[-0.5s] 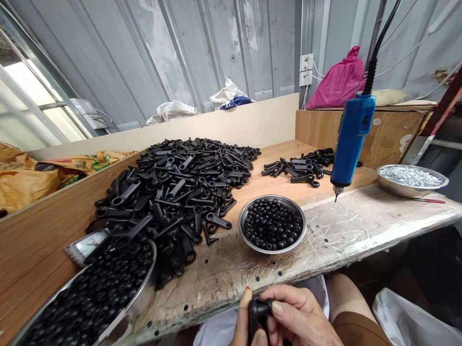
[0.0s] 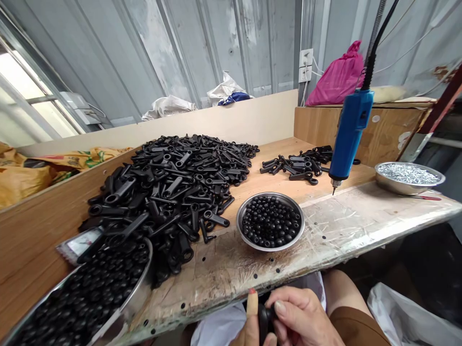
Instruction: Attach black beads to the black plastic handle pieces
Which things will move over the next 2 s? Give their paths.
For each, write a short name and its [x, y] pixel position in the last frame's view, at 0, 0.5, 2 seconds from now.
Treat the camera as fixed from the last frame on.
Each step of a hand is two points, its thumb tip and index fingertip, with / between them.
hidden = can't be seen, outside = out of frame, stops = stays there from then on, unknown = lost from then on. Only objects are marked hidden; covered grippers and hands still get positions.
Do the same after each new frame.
black plastic handle piece: [264, 319] [246, 294] hidden
right hand: [273, 301]/[266, 319] [256, 275]/[250, 287] [258, 215]/[260, 213]

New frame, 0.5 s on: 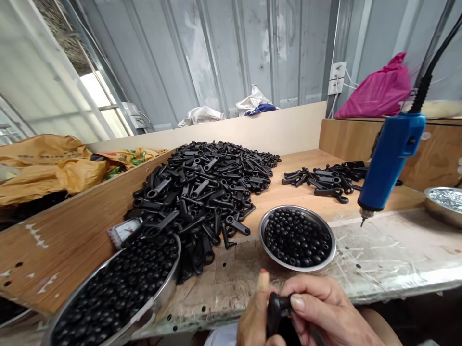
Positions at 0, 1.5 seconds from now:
left hand: [258, 313]/[255, 263] [240, 239]/[242, 232]
right hand: [289, 293]/[280, 304] [283, 227]/[285, 226]

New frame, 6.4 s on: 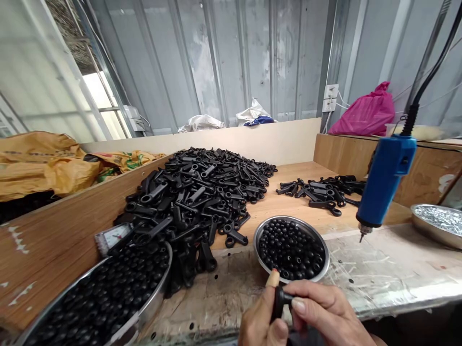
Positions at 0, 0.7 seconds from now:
black plastic handle piece: [280, 301] [289, 181]
left hand: [265, 305]/[271, 263] [229, 238]/[240, 234]
right hand: [292, 302]/[279, 302] [289, 181]/[291, 176]

